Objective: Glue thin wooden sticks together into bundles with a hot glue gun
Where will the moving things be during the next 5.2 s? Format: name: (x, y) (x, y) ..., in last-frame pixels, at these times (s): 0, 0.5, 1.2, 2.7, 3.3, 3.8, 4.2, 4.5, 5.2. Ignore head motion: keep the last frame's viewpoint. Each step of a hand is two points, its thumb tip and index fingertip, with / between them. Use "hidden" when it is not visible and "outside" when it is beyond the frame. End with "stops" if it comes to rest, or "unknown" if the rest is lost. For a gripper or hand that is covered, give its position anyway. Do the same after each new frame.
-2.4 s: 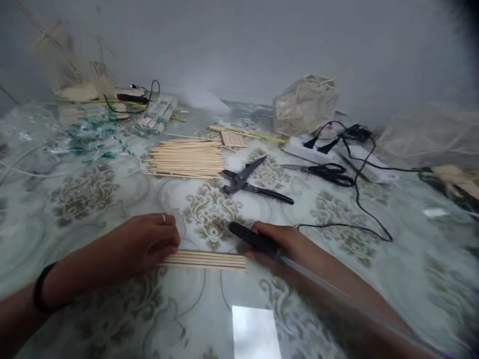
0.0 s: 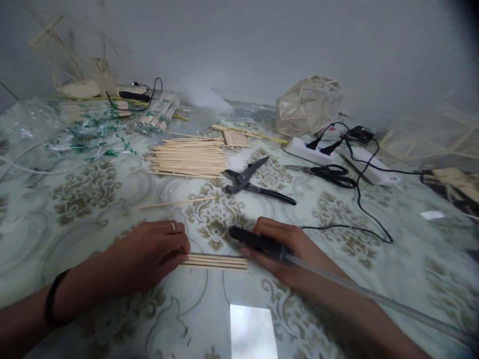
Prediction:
black hot glue gun: (259, 243) (257, 250) (249, 249) (276, 235) (264, 257) (259, 259) stops
pair of thin wooden sticks: (205, 256) (206, 255) (209, 252) (215, 250) stops
left hand: (179, 249)/(177, 263) (183, 249)/(177, 262) (194, 247)/(198, 256) (210, 240)/(207, 255) (206, 244)/(207, 259) stops
right hand: (240, 243)/(262, 258) (238, 256)/(254, 260) (240, 261)/(249, 257) (251, 235)/(260, 230) (235, 262)/(265, 273) (229, 261)/(257, 273) (225, 263)/(256, 279) stops

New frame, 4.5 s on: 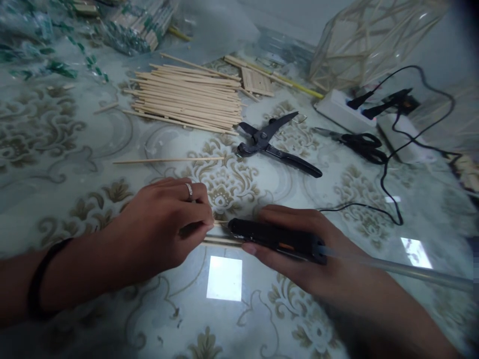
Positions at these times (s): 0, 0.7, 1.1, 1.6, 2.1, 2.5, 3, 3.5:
black hot glue gun: (277, 239) (278, 240) (285, 240) (291, 238) (298, 235) (295, 205) (279, 217) (275, 223)
pair of thin wooden sticks: (217, 222) (216, 223) (216, 223) (216, 224) (215, 223) (216, 222) (215, 224) (202, 224)
left hand: (200, 214)/(201, 233) (203, 213)/(201, 232) (200, 216)/(201, 232) (204, 213)/(201, 231) (204, 211)/(202, 229) (202, 210)/(200, 228) (202, 214)/(202, 230) (185, 216)/(187, 232)
right hand: (235, 245)/(263, 260) (235, 243)/(264, 260) (241, 237)/(273, 258) (252, 241)/(282, 256) (270, 244)/(293, 256) (263, 216)/(276, 215) (244, 226)/(260, 224) (243, 225)/(270, 236)

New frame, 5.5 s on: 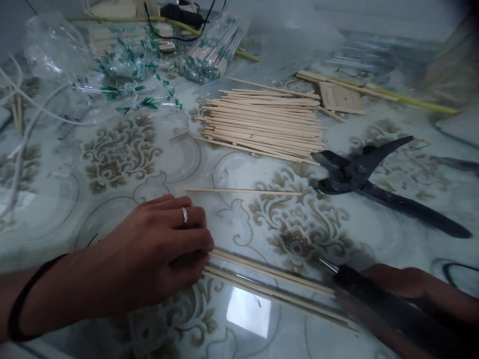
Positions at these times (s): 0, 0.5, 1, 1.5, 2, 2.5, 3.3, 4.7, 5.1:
black hot glue gun: hidden hidden hidden (430, 333) (437, 337) (432, 342) (425, 337) (425, 337) (426, 344)
pair of thin wooden sticks: (263, 267) (272, 272) (267, 270) (271, 269) (274, 269) (273, 271) (272, 271) (273, 274) (272, 277)
left hand: (205, 243)/(201, 261) (206, 244)/(209, 251) (207, 242)/(205, 248) (200, 234)/(209, 252) (198, 233)/(210, 251) (201, 235)/(208, 252) (205, 238)/(206, 253) (206, 247)/(201, 262) (206, 248)/(205, 264)

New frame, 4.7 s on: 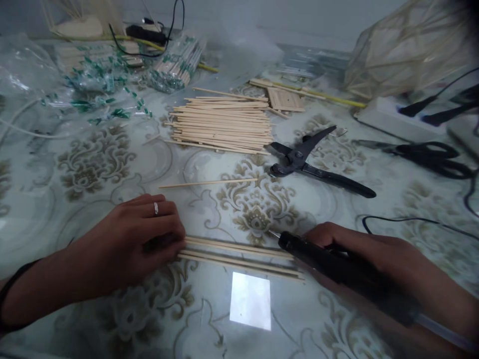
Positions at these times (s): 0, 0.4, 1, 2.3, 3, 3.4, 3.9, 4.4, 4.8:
black hot glue gun: (341, 271) (343, 276) (347, 280) (328, 275) (336, 276) (340, 279) (346, 283) stops
pair of thin wooden sticks: (237, 247) (236, 249) (236, 254) (235, 242) (236, 239) stops
left hand: (180, 234)/(176, 247) (180, 234)/(180, 248) (177, 233)/(178, 252) (183, 242)/(175, 256) (184, 240)/(176, 255) (185, 243)/(185, 253) (188, 242)/(184, 257) (198, 255)/(209, 262) (196, 257)/(182, 276)
right hand: (314, 268)/(313, 273) (325, 272)/(315, 278) (323, 275)/(317, 279) (327, 285)/(327, 281) (328, 278)/(319, 276) unknown

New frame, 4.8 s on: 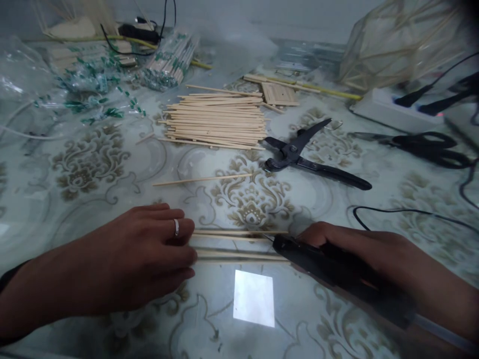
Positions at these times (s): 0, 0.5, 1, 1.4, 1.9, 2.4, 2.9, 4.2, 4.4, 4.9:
black hot glue gun: (338, 275) (337, 275) (335, 268) (337, 269) (337, 268) (332, 265) (333, 266) (338, 265) stops
pair of thin wooden sticks: (235, 256) (235, 256) (234, 249) (233, 246) (234, 248) (235, 248) stops
left hand: (190, 253)/(176, 272) (183, 248)/(176, 260) (182, 235)/(174, 251) (165, 232)/(161, 248) (178, 237)/(172, 249) (178, 236)/(175, 249) (177, 234)/(174, 247) (173, 231)/(173, 246) (175, 230)/(172, 247) (177, 234)/(170, 254)
right hand: (327, 271)/(313, 271) (326, 273)/(312, 273) (308, 262)/(310, 269) (309, 267)/(310, 268) (326, 273)/(314, 271) (318, 269)/(316, 271) (320, 265)/(316, 271) (326, 269)/(324, 268) (330, 272)/(329, 270) (323, 267)/(322, 268)

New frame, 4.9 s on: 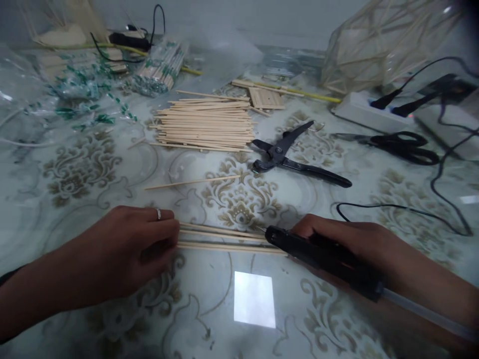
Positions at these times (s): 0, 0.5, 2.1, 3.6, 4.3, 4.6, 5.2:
black hot glue gun: (322, 260) hidden hidden (323, 268) (327, 268) (330, 268) (335, 266)
pair of thin wooden sticks: (229, 247) (229, 246) (268, 252) (255, 253) stops
left hand: (169, 236)/(163, 256) (169, 239)/(166, 257) (254, 262)/(261, 266) (239, 255)/(245, 275) (240, 255)/(242, 274) (243, 255)/(243, 276) (244, 256)/(244, 275)

